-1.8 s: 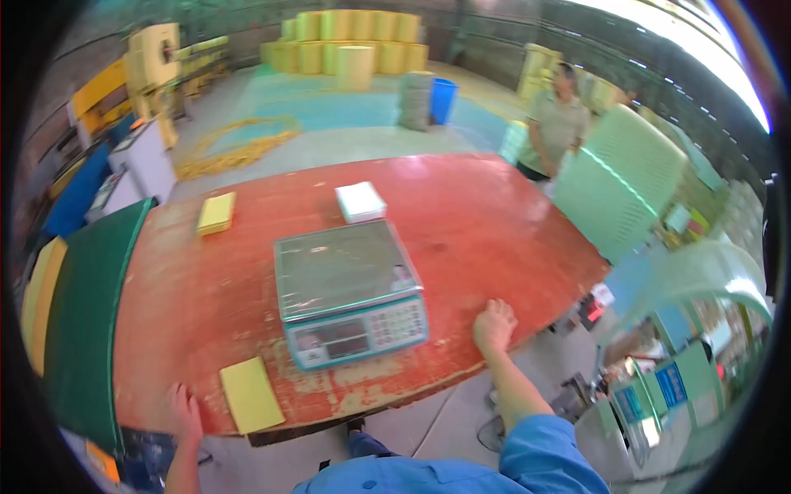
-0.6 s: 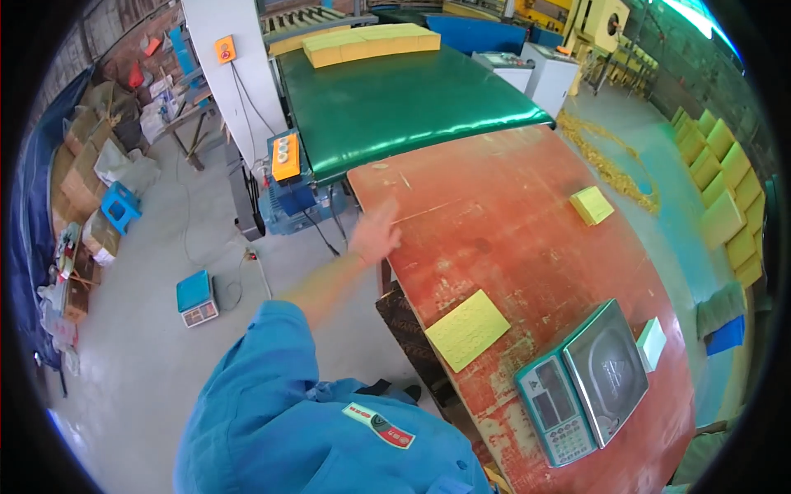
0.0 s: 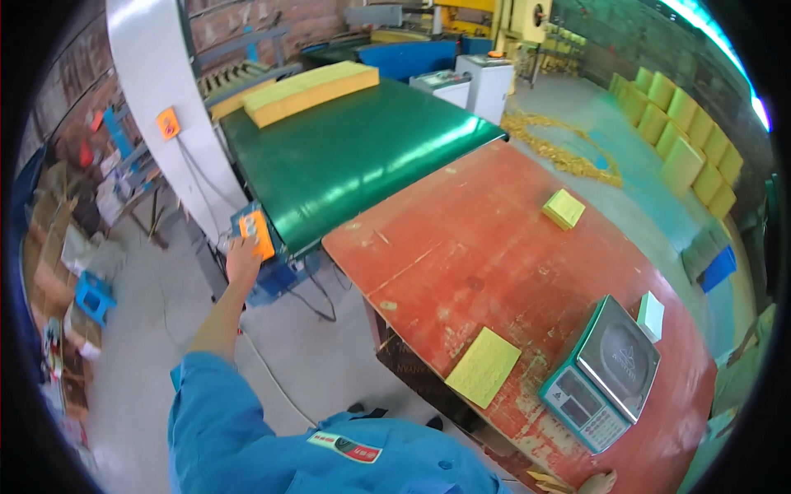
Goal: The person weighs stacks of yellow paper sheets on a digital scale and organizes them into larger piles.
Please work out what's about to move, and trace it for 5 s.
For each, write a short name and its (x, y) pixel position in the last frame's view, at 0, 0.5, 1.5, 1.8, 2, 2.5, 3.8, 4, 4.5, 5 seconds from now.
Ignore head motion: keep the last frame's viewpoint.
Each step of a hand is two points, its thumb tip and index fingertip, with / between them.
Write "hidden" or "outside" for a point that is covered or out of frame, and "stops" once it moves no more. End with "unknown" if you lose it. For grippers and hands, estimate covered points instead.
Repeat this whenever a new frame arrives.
right hand: (608, 472)/(611, 473) (598, 471)/(607, 469) stops

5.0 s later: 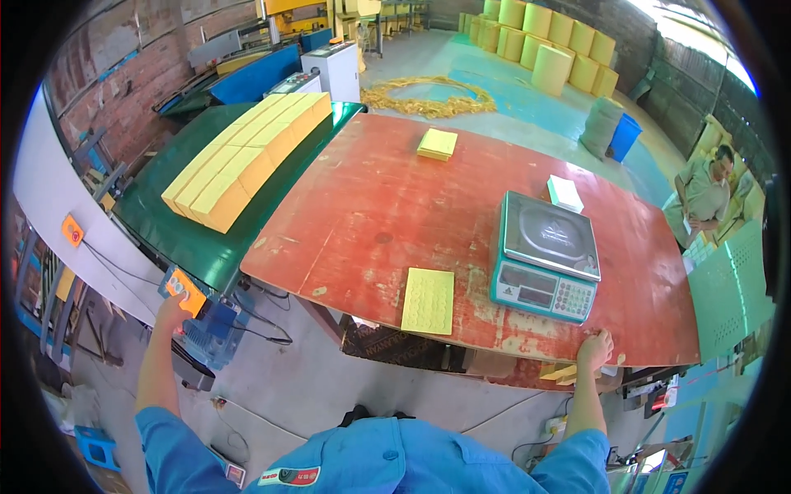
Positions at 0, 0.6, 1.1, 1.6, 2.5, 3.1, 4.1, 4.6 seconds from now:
yellow paper stack: (220, 204) (220, 204) (220, 204) (220, 204) (220, 204) (220, 204) (345, 215) (356, 286)
thin yellow paper sheet: (429, 301) (429, 301) (429, 301) (429, 301) (431, 300) (461, 291) (463, 280) (463, 280)
left hand: (189, 320)/(184, 298) (187, 316)/(184, 298) (188, 314)/(183, 299) (186, 314)/(182, 304) (183, 319)/(181, 301) (180, 320)/(181, 304) (328, 234)/(322, 206) (352, 288)/(347, 252)
right hand: (594, 336)/(602, 330) (594, 338)/(602, 333) (595, 337)/(602, 331) (596, 340)/(603, 335) (407, 342)/(410, 314) (436, 311)/(438, 294) (382, 356)/(377, 343) (354, 344)/(345, 338)

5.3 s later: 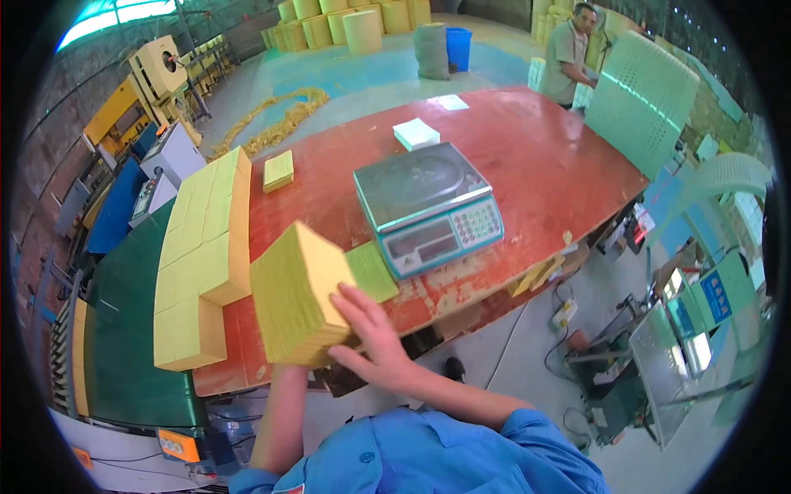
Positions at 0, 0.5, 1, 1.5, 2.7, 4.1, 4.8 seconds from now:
yellow paper stack: (305, 296) (428, 153) (416, 165) (427, 178) stops
yellow paper stack: (222, 269) (222, 269) (222, 269) (225, 283) (281, 354) (276, 364) (410, 116)
left hand: (305, 295)/(315, 280) (391, 185)/(410, 171) (346, 247)/(350, 251) (237, 261)/(206, 258) (266, 397)/(277, 388) (249, 383)/(270, 373) (381, 109)/(382, 120)
right hand: (337, 347)/(340, 295) (444, 180)/(437, 146) (447, 191)/(430, 161) (394, 245)/(384, 218) (298, 344)/(293, 324) (305, 341)/(305, 331) (440, 122)/(426, 125)

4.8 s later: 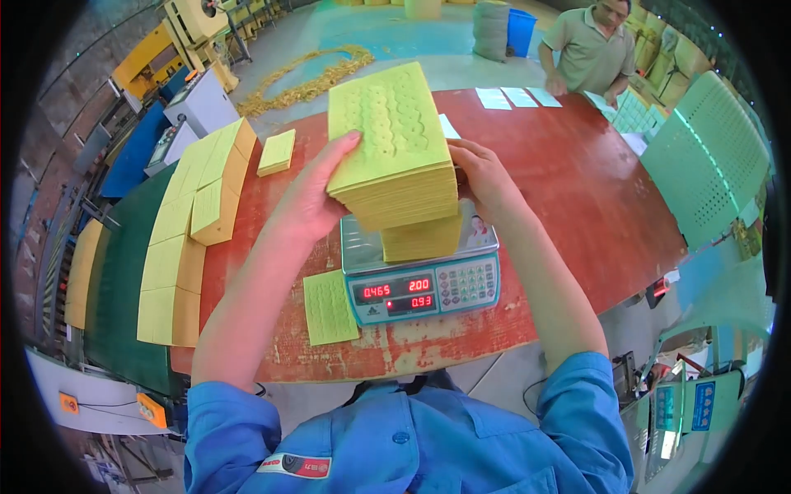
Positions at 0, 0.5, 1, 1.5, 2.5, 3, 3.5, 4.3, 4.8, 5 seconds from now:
yellow paper stack: (391, 148) (422, 145) (420, 150) (407, 152) stops
left hand: (349, 133)/(365, 138) (380, 131)/(378, 141) (359, 141)/(365, 144) (329, 156)/(341, 150) (243, 334)/(225, 322) (248, 340)/(233, 327) (250, 339)/(238, 328) (250, 338)/(238, 328) (256, 340)/(243, 330) (257, 340)/(244, 330)
right hand: (447, 149)/(431, 146) (451, 158)/(436, 160) (445, 165)/(437, 165) (452, 158)/(442, 148) (556, 273)/(560, 252) (553, 286)/(555, 270) (554, 283)/(555, 267) (553, 279)/(554, 263) (554, 283)/(559, 269) (554, 284)/(558, 270)

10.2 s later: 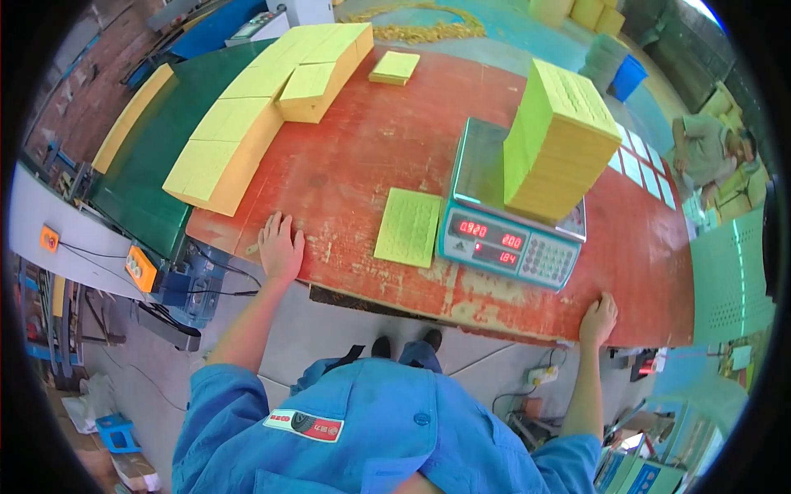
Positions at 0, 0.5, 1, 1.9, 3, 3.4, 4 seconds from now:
yellow paper stack: (308, 91) (308, 91) (305, 90) (308, 104) (331, 149) (326, 145) (326, 145)
left hand: (296, 233)/(285, 217) (291, 240)/(281, 225) (330, 121)/(308, 101) (314, 75)/(299, 83) (341, 127)/(327, 96) (289, 182)/(279, 148) (252, 225)/(240, 210)
right hand: (598, 302)/(604, 292) (588, 309)/(593, 294) (589, 311)/(595, 295) (590, 320)/(597, 303) (586, 313)/(594, 298) (580, 305)/(589, 294) (572, 302)/(583, 292)

